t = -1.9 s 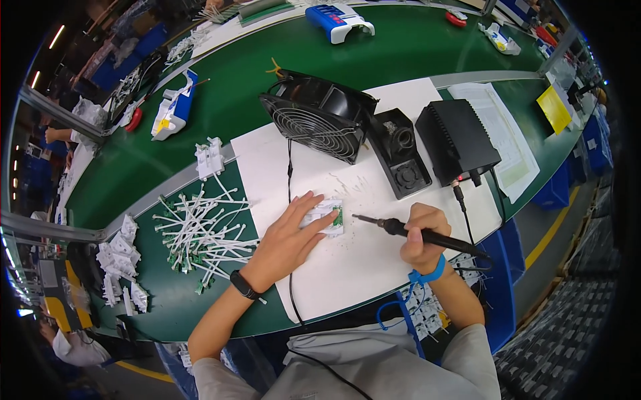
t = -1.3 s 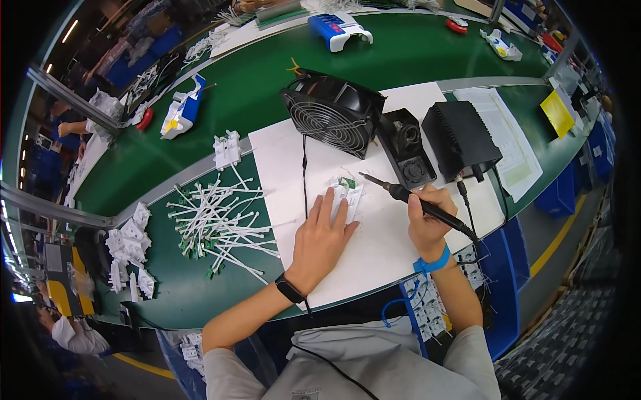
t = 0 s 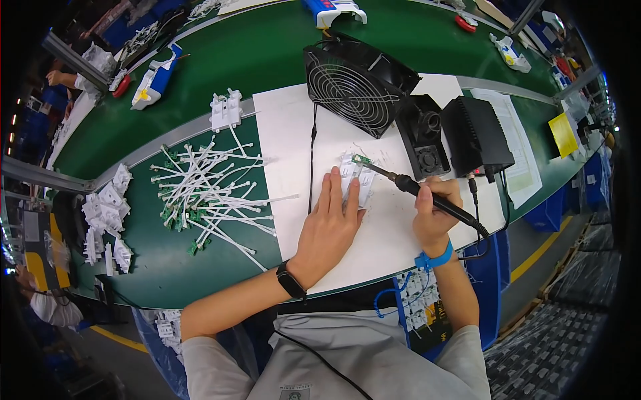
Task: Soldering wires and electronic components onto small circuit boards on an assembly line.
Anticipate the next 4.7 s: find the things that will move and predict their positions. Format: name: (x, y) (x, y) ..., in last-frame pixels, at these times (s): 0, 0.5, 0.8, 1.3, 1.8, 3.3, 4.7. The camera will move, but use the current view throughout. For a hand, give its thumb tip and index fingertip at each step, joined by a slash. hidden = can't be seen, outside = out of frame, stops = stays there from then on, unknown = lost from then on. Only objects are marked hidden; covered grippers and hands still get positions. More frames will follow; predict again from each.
black soldering iron: (422, 193) (426, 190) (426, 191) (492, 166) (455, 130) (449, 124) (449, 124)
white plastic housing with green circuit board: (356, 179) (355, 180) (356, 180) (356, 178) (357, 177) (271, 114) (269, 113)
white plastic housing: (122, 254) (122, 254) (122, 254) (122, 254) (122, 254) (122, 254) (145, 252)
right hand: (416, 184)/(424, 188) (422, 178)/(429, 186) (425, 181)/(432, 188) (497, 156)/(494, 162) (438, 119)/(441, 122) (431, 159)/(428, 155) (167, 184)/(160, 182)

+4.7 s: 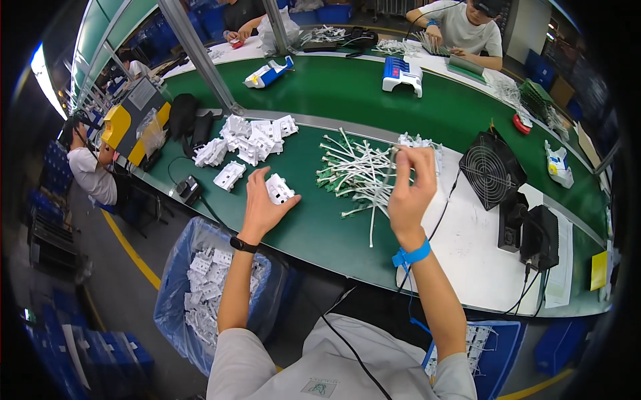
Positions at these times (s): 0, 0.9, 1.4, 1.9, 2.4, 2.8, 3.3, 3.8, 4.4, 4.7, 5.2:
black soldering iron: (529, 218) (529, 218) (529, 218) (529, 218) (529, 218) (529, 218) (529, 218) (529, 218) (529, 218) (529, 222) (528, 231)
white plastic housing: (279, 189) (374, 175) (390, 186) (396, 190) (395, 193) (392, 199) (393, 205) (402, 198) (445, 214) (466, 232) (471, 225)
small green circuit board with white wire: (394, 153) (396, 185) (410, 193) (411, 194) (408, 198) (409, 205) (407, 206) (414, 198) (453, 208) (472, 228) (475, 222)
left hand: (292, 197)/(266, 167) (382, 175)/(367, 160) (394, 187)/(382, 172) (401, 191)/(388, 180) (399, 193)/(387, 183) (395, 198)/(386, 187) (397, 201)/(387, 191) (408, 192)/(402, 186) (450, 206)/(447, 189) (470, 227)/(472, 205) (472, 221)/(475, 208)
right hand: (399, 154)/(394, 150) (402, 189)/(398, 184) (415, 195)/(409, 194) (414, 196)/(418, 189) (409, 202)/(415, 198) (413, 208)/(412, 207) (411, 207)/(408, 203) (432, 205)/(429, 199) (480, 231)/(485, 235) (522, 215)/(528, 214) (524, 223)/(525, 221)

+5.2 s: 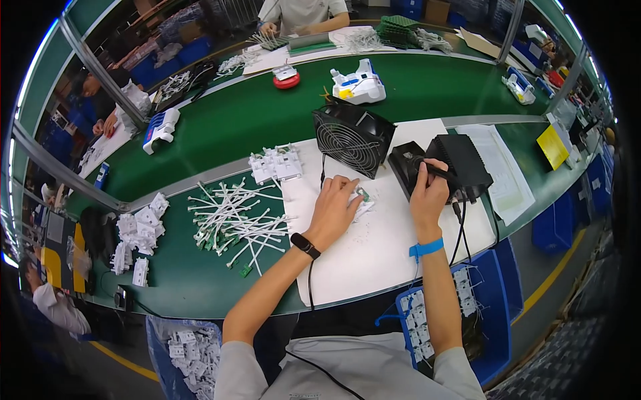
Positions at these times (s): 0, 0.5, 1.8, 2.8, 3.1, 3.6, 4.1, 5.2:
black soldering iron: (433, 170) (438, 173) (450, 194) (405, 194) (403, 195) (401, 193) (401, 193) (403, 200)
white plastic housing: (359, 203) (357, 199) (347, 208) (346, 212) (346, 213) (346, 213) hidden (342, 213)
small green circuit board with white wire: (365, 196) (361, 194) (356, 203) (357, 210) (357, 210) (356, 211) hidden (352, 213)
left hand: (360, 198)/(357, 182) (357, 197)/(358, 181) (350, 221)/(348, 196) (343, 230)/(353, 215) unknown
right hand: (423, 165)/(424, 162) (429, 165)/(430, 165) (452, 183)/(458, 188) (405, 183)/(415, 195) (404, 181)/(414, 196) (404, 179)/(415, 198) (407, 178)/(416, 199) (394, 191)/(409, 208)

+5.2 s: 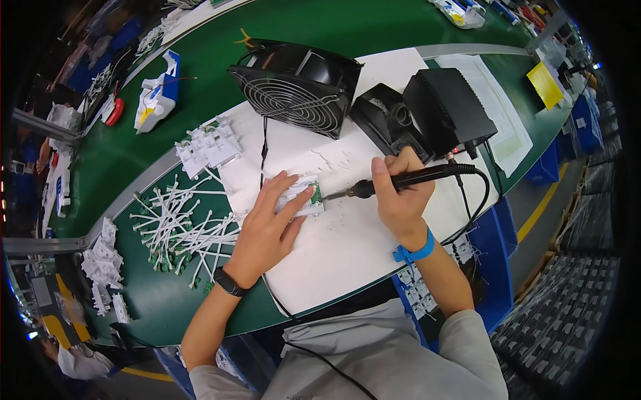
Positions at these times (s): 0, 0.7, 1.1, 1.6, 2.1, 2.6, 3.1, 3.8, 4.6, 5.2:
black soldering iron: (386, 184) (396, 168) (376, 169) (360, 176) (358, 188) (340, 201) (362, 185) (356, 200) (464, 163) (433, 125)
white plastic housing: (301, 196) (298, 196) (293, 197) (292, 191) (290, 189) (290, 189) (290, 189) (289, 190) (294, 190) (296, 188)
small green circuit board with white wire: (316, 193) (309, 184) (303, 181) (301, 175) stops
left hand: (298, 218)/(313, 191) (299, 215)/(303, 188) (299, 223)/(295, 191) (300, 219)/(293, 200) (302, 221)/(297, 194) (301, 220)/(297, 194) unknown
right hand: (368, 161)/(393, 182) (372, 155)/(384, 164) (357, 169)/(367, 157) (356, 174)/(365, 160) (355, 176)/(370, 176) (338, 191)/(353, 185) (362, 172)/(375, 176) (355, 188)/(373, 189) (474, 145)/(472, 162) (411, 109)/(413, 113)

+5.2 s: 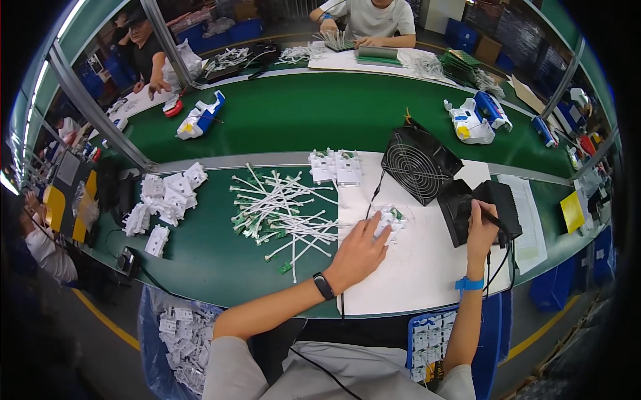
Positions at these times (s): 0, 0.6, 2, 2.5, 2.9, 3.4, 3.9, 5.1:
white plastic housing: (390, 224) (332, 171) (350, 178) stops
white plastic housing: (157, 240) (157, 240) (166, 249) (226, 243) (281, 241) (308, 254) (332, 267) (349, 217)
small green circuit board with white wire: (397, 214) (335, 158) (348, 163) stops
small green circuit board with white wire: (286, 267) hidden (290, 267) (294, 233) (327, 218) (332, 244) (347, 253) (357, 205)
left hand: (383, 246)/(387, 226) (345, 185)/(338, 167) (180, 250)/(155, 244) (205, 240)/(227, 214) (305, 268)/(256, 206) (326, 289)/(284, 218) (345, 263)/(344, 240) (356, 205)/(355, 200)
right hand: (473, 202)/(473, 205) (473, 203)/(473, 204) (293, 281)/(280, 268) (305, 234)/(302, 227) (331, 215)/(325, 210) (330, 241)/(317, 246) (346, 258)/(346, 255) (422, 153)/(436, 141)

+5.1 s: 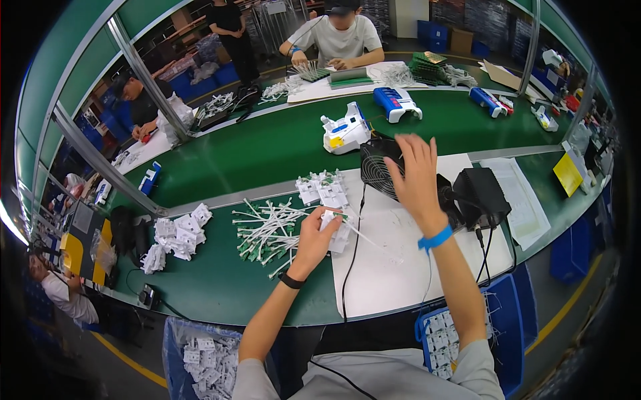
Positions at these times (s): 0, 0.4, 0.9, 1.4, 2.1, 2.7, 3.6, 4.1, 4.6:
black soldering iron: (464, 202) (464, 202) (464, 202) (486, 215) (420, 216) (416, 217) (425, 223) (423, 222) (429, 224)
white plastic housing: (335, 229) (343, 211) (364, 217) (384, 213) (374, 216) stops
small green circuit board with white wire: (340, 217) (343, 198) (369, 204) (388, 209) (382, 212) stops
left hand: (339, 218)/(339, 213) (348, 198)/(347, 194) (369, 207)/(360, 194) (385, 214)/(380, 192) (374, 230)/(380, 213) (374, 229)/(379, 213) (372, 229)/(379, 214) (371, 230)/(378, 214) (376, 227)/(381, 211)
right hand: (387, 159)/(398, 146) (358, 234)/(357, 218) (455, 220)/(456, 211) (486, 211)/(486, 211) (410, 216)/(416, 214) (409, 217)/(414, 216) (418, 221)/(424, 223) (416, 221)/(421, 221) (423, 221)/(429, 223)

